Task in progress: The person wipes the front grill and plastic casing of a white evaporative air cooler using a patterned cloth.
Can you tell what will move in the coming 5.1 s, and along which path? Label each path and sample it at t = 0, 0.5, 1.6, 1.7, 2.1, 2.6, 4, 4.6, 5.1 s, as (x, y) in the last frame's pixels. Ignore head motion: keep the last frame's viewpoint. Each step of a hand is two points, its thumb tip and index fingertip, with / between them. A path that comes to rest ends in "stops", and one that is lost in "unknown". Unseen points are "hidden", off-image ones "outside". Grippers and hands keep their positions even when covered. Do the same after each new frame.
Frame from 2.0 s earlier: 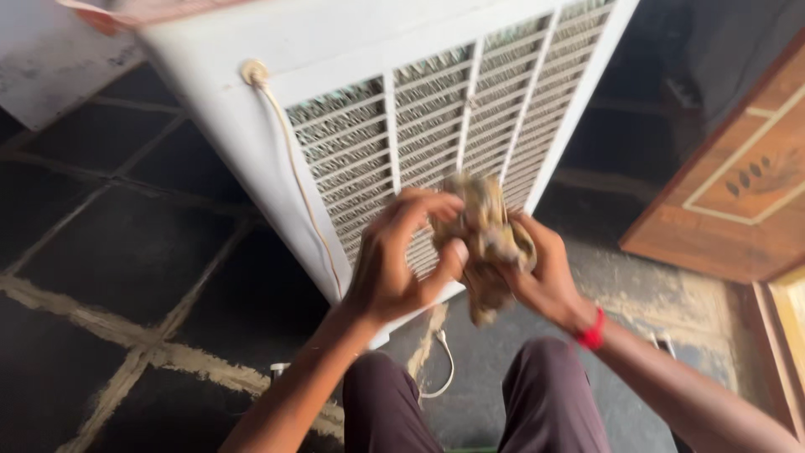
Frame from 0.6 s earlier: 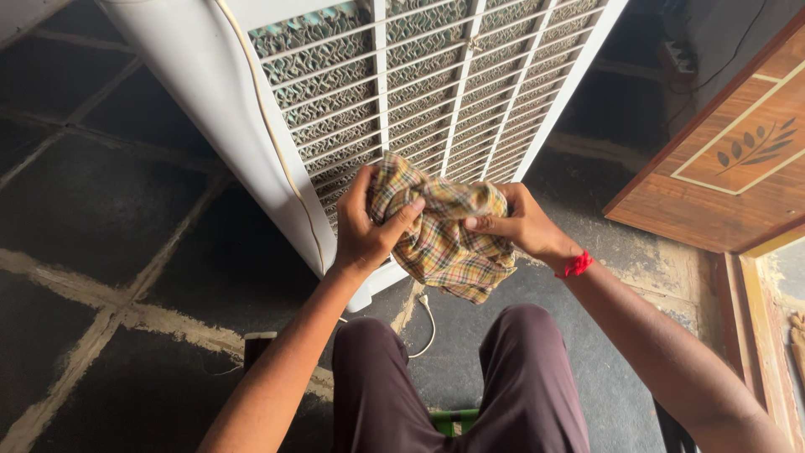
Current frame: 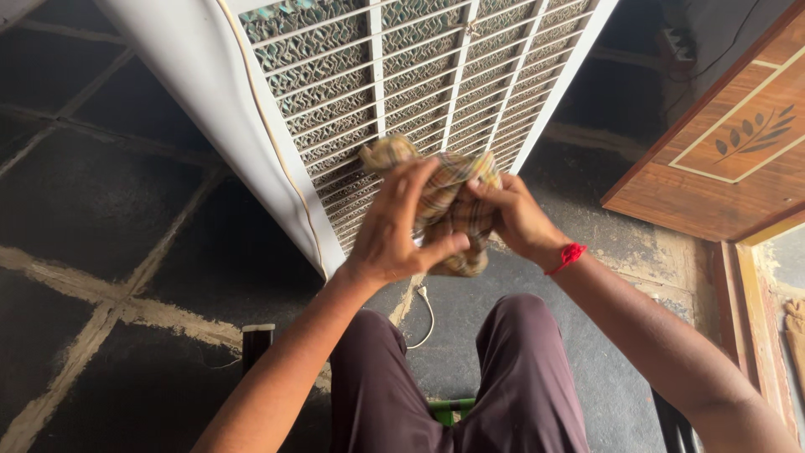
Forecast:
yellow plaid cloth: (447, 201) (427, 184) (424, 85) (413, 67) (401, 29) (404, 5) (297, 131) (270, 83) (359, 96)
left hand: (458, 237)/(429, 166) (410, 179)/(396, 166) (328, 160)/(299, 152) (315, 154)/(285, 144) (234, 55)/(177, 5) (225, 78)/(185, 49) (253, 94)/(252, 76) (263, 105)/(255, 86) (231, 85)/(190, 46)
right hand: (474, 182)/(456, 183) (488, 160)/(483, 162) (426, 117)/(460, 60) (413, 85)/(447, 26) (367, 69)/(333, 34) (339, 29)/outside (294, 103)/(291, 75) (254, 81)/(255, 32) (357, 96)/(367, 41)

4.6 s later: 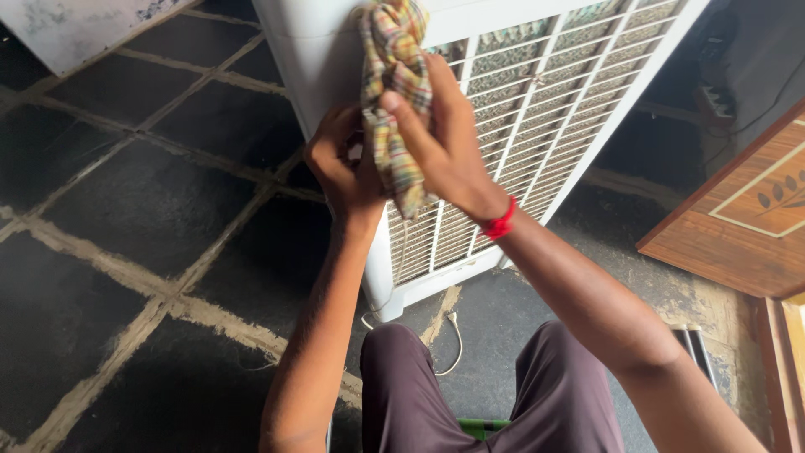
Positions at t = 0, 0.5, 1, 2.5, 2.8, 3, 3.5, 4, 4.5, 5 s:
yellow plaid cloth: (395, 101) (458, 115) (471, 60) hidden hidden hidden (690, 29) (547, 20) (582, 24) (617, 28)
left hand: (380, 118)/(375, 103) (357, 102)/(337, 71) (359, 115)/(330, 73) (382, 124)/(313, 76) (385, 122)/(314, 75) (378, 121)/(310, 71) (467, 7)/outside outside outside (544, 28)/outside
right hand: (387, 98)/(389, 63) (456, 114)/(471, 73) (371, 65)/(350, 5) unknown

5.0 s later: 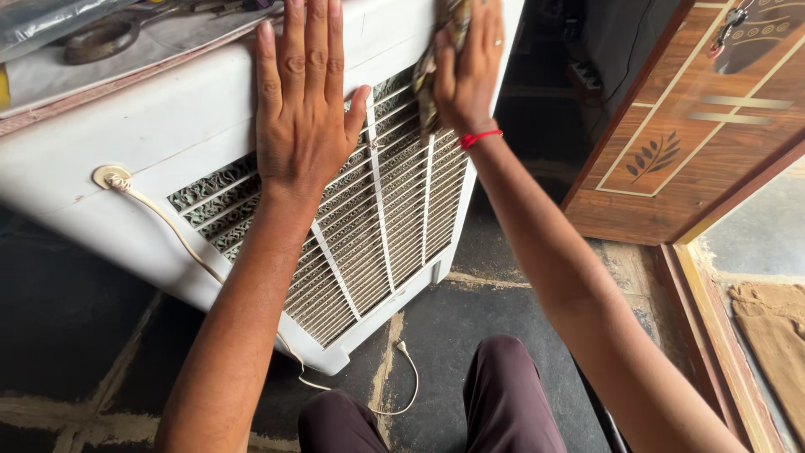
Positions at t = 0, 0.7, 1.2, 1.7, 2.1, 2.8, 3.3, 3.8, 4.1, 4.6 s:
yellow plaid cloth: (450, 57) (455, 63) (354, 121) (297, 153) (295, 172) (286, 195) (285, 164) (427, 127) (396, 163) (351, 201)
left hand: (360, 89)/(327, 12) (358, 90)/(321, 13) (256, 216)/(262, 238) (218, 248)/(207, 268) (225, 246)/(213, 247) (224, 245)/(218, 245) (206, 241)/(192, 241) (195, 242)/(184, 242) (277, 216)/(275, 214) (339, 212)/(306, 171)
right hand: (446, 38)/outside (467, 27)/(470, 1) (325, 158)/(291, 133) (288, 177)/(293, 119) (285, 208)/(268, 177) (263, 214)/(274, 158) (292, 196)/(275, 158) (429, 138)/(427, 97) (398, 174)/(385, 133) (379, 215)/(347, 179)

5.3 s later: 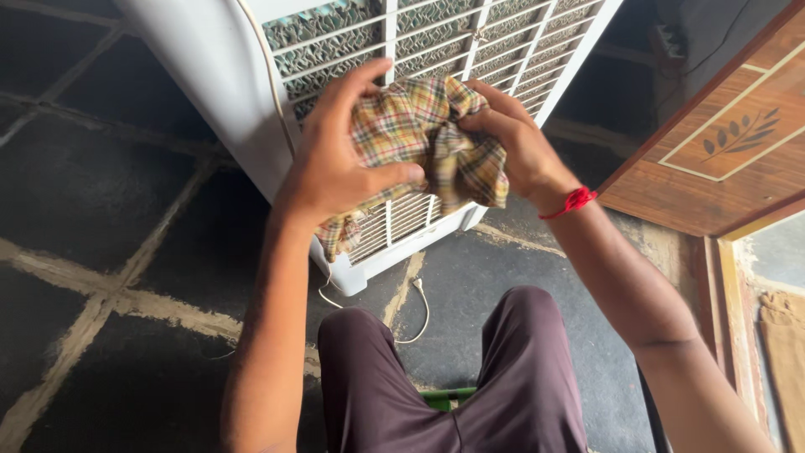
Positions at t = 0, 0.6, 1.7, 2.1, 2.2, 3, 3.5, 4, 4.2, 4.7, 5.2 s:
yellow plaid cloth: (415, 145) (450, 148) (444, 126) (434, 115) (429, 110) (440, 157) (422, 159) (439, 156) (416, 156) (475, 152) (412, 105)
left hand: (419, 176)/(392, 67) (438, 172)/(430, 156) (396, 118)/(379, 106) (337, 90)/(323, 71) (345, 93)/(320, 71) (395, 116)/(378, 120) (406, 122)/(378, 108) (400, 166)/(369, 123) (352, 124)/(350, 88) (434, 160)/(420, 138) (429, 150)/(423, 109)
right hand: (471, 122)/(448, 94) (522, 67)/(492, 43) (475, 111)/(475, 91) (496, 97)/(508, 58) (490, 105)/(503, 62) (475, 96)/(477, 79) (434, 164)/(427, 109) (481, 89)/(475, 89) (461, 163)/(440, 131) (490, 84)/(473, 85) (428, 199)/(452, 92)

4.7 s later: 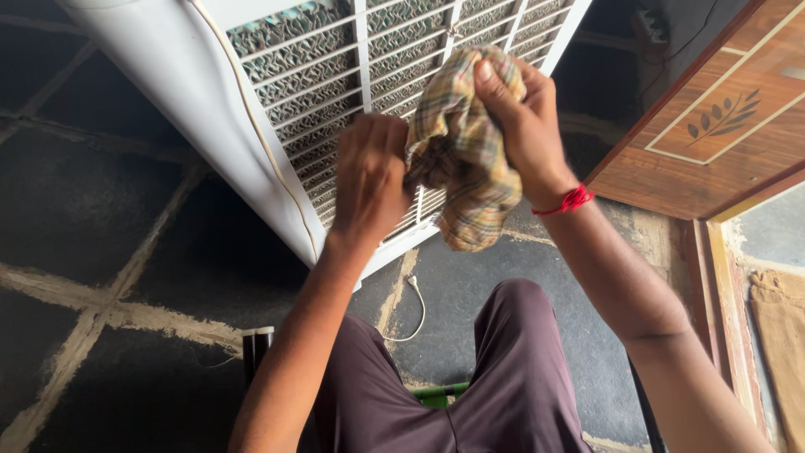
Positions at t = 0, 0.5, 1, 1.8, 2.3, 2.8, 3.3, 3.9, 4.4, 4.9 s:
yellow plaid cloth: (465, 145) (398, 98) (354, 67) (456, 23) (476, 41) (427, 53) (513, 21) (482, 47) (422, 75) (356, 77)
left hand: (425, 154)/(408, 132) (417, 144)/(411, 102) (361, 129)/(352, 117) (334, 115)/(325, 82) (335, 118)/(325, 85) (334, 118)/(323, 83) (332, 119)/(323, 83) (325, 117)/(321, 80) (307, 122)/(294, 78) (294, 136)/(267, 85)
right hand: (478, 74)/(461, 76) (417, 194)/(438, 84) (345, 122)/(336, 79) (435, 41)/(434, 13) (423, 28)/outside (395, 67)/(388, 3) (516, 12)/outside (441, 86)/(475, 23) (389, 115)/(397, 93) (303, 137)/(289, 105)

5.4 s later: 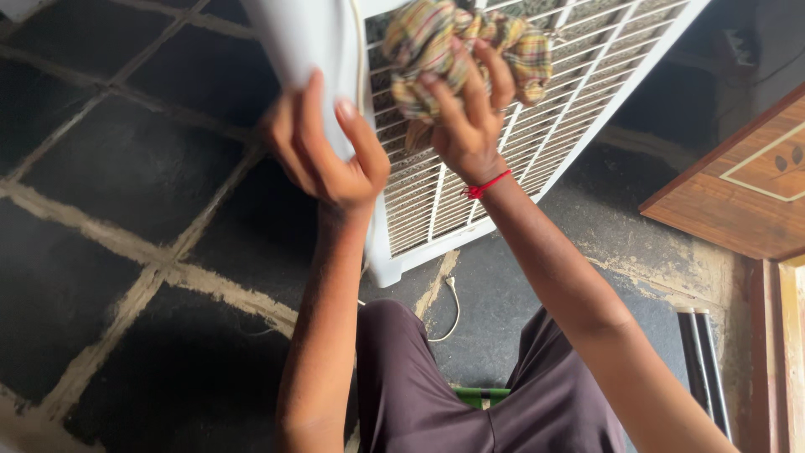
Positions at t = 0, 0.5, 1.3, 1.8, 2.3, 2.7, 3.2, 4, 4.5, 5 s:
yellow plaid cloth: (459, 63) (370, 38) (536, 30) (590, 3) outside (549, 4) (637, 9) (507, 82) (485, 102) (500, 76)
left hand: (340, 102)/(313, 75) (312, 94)/(282, 45) (449, 15)/outside outside outside outside outside unknown
right hand: (423, 92)/(428, 66) (318, 74)/(299, 6) (502, 17)/outside outside outside (496, 16)/outside outside (476, 89)/(506, 71) (413, 117)/(449, 90) (466, 86)/(513, 64)

